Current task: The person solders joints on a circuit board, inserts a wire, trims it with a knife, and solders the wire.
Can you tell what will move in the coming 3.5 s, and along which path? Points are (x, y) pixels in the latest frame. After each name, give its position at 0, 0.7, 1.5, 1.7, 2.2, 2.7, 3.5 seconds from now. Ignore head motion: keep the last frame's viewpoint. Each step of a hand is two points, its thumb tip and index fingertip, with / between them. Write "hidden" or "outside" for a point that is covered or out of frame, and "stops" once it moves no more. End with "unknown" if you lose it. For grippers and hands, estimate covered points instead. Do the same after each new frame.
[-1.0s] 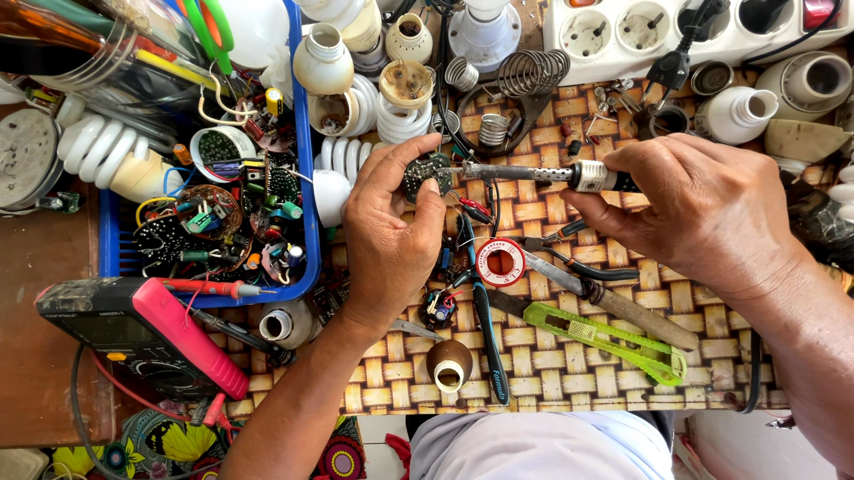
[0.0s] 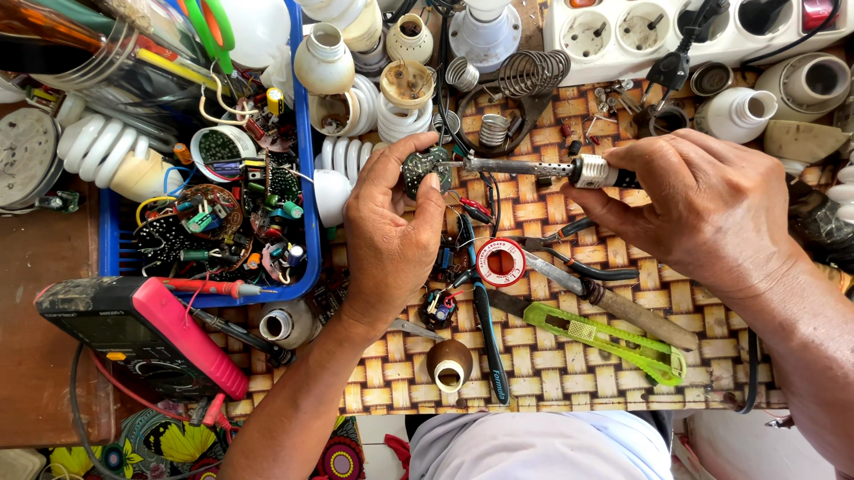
small round green circuit board: (426, 171) (426, 170) (425, 170) (424, 170) (422, 169) (427, 169) (450, 179)
soldering iron with black handle: (588, 171) (590, 170) (598, 171) (597, 174) (614, 155) (610, 151) (604, 162)
left hand: (427, 179)/(435, 140) (428, 178)/(434, 139) (426, 178)/(431, 138) (426, 178)/(430, 138) (427, 180)/(430, 141) (433, 179)/(434, 139) (455, 185)/(460, 144)
right hand: (566, 182)/(623, 163) (569, 180)/(625, 161) (578, 185)/(629, 161) (578, 188)/(629, 162) (597, 165)/(639, 142) (596, 164)/(637, 139) (581, 169)/(634, 165)

